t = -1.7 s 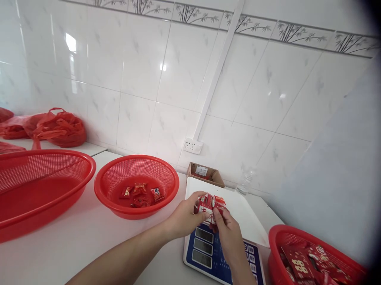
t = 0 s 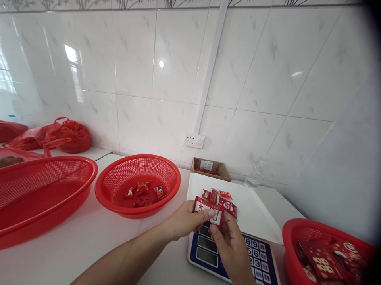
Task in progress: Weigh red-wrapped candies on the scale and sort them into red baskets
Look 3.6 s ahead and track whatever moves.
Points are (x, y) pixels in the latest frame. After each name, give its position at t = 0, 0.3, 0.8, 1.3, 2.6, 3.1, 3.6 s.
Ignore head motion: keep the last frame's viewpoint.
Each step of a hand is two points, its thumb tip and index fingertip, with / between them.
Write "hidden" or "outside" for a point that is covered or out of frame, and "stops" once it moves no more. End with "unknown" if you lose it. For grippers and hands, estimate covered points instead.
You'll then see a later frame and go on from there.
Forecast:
red candy packet with white label: (208, 212) (210, 216) (216, 211) (218, 212) (220, 210) stops
small round red basket: (138, 184) (138, 184) (138, 184) (138, 184) hidden (100, 180) hidden
large oval red basket: (39, 198) (39, 198) (39, 198) (39, 198) (39, 198) (74, 196) (128, 194)
left hand: (216, 211)/(207, 220) (216, 212)/(204, 225) (212, 208)/(205, 208) (225, 249)/(223, 222) unknown
right hand: (211, 224)/(212, 210) (211, 226)/(225, 202) (222, 215)/(221, 210) (222, 217)/(224, 213) unknown

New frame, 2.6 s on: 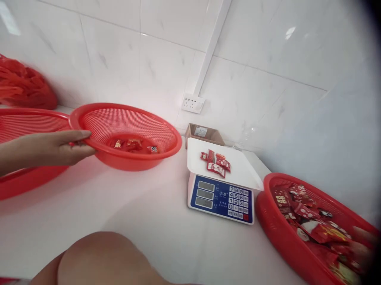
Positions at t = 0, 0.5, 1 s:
large oval red basket: (27, 150) (48, 149) (157, 142)

